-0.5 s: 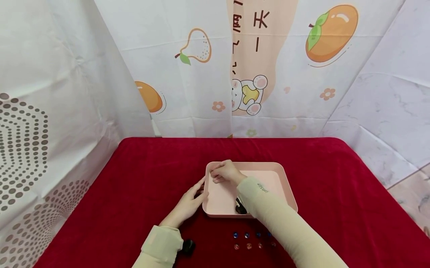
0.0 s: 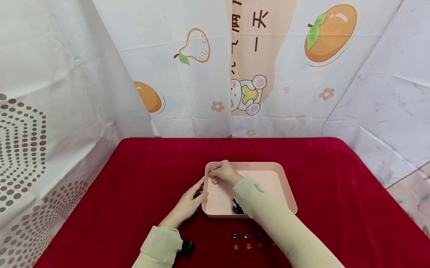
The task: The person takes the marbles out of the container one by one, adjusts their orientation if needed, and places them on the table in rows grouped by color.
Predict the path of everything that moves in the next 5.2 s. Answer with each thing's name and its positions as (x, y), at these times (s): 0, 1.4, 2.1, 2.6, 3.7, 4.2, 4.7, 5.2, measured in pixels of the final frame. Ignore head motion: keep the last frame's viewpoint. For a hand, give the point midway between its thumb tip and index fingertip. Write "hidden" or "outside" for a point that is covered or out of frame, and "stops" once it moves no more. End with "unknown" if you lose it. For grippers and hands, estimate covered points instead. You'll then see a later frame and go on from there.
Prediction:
translucent pink marble: (210, 173) (218, 163) (225, 159) (234, 164) (242, 182) (251, 194) (262, 208) (280, 223)
right hand: (207, 176) (214, 167) (223, 161) (231, 167) (241, 186) (251, 198) (263, 212) (281, 228)

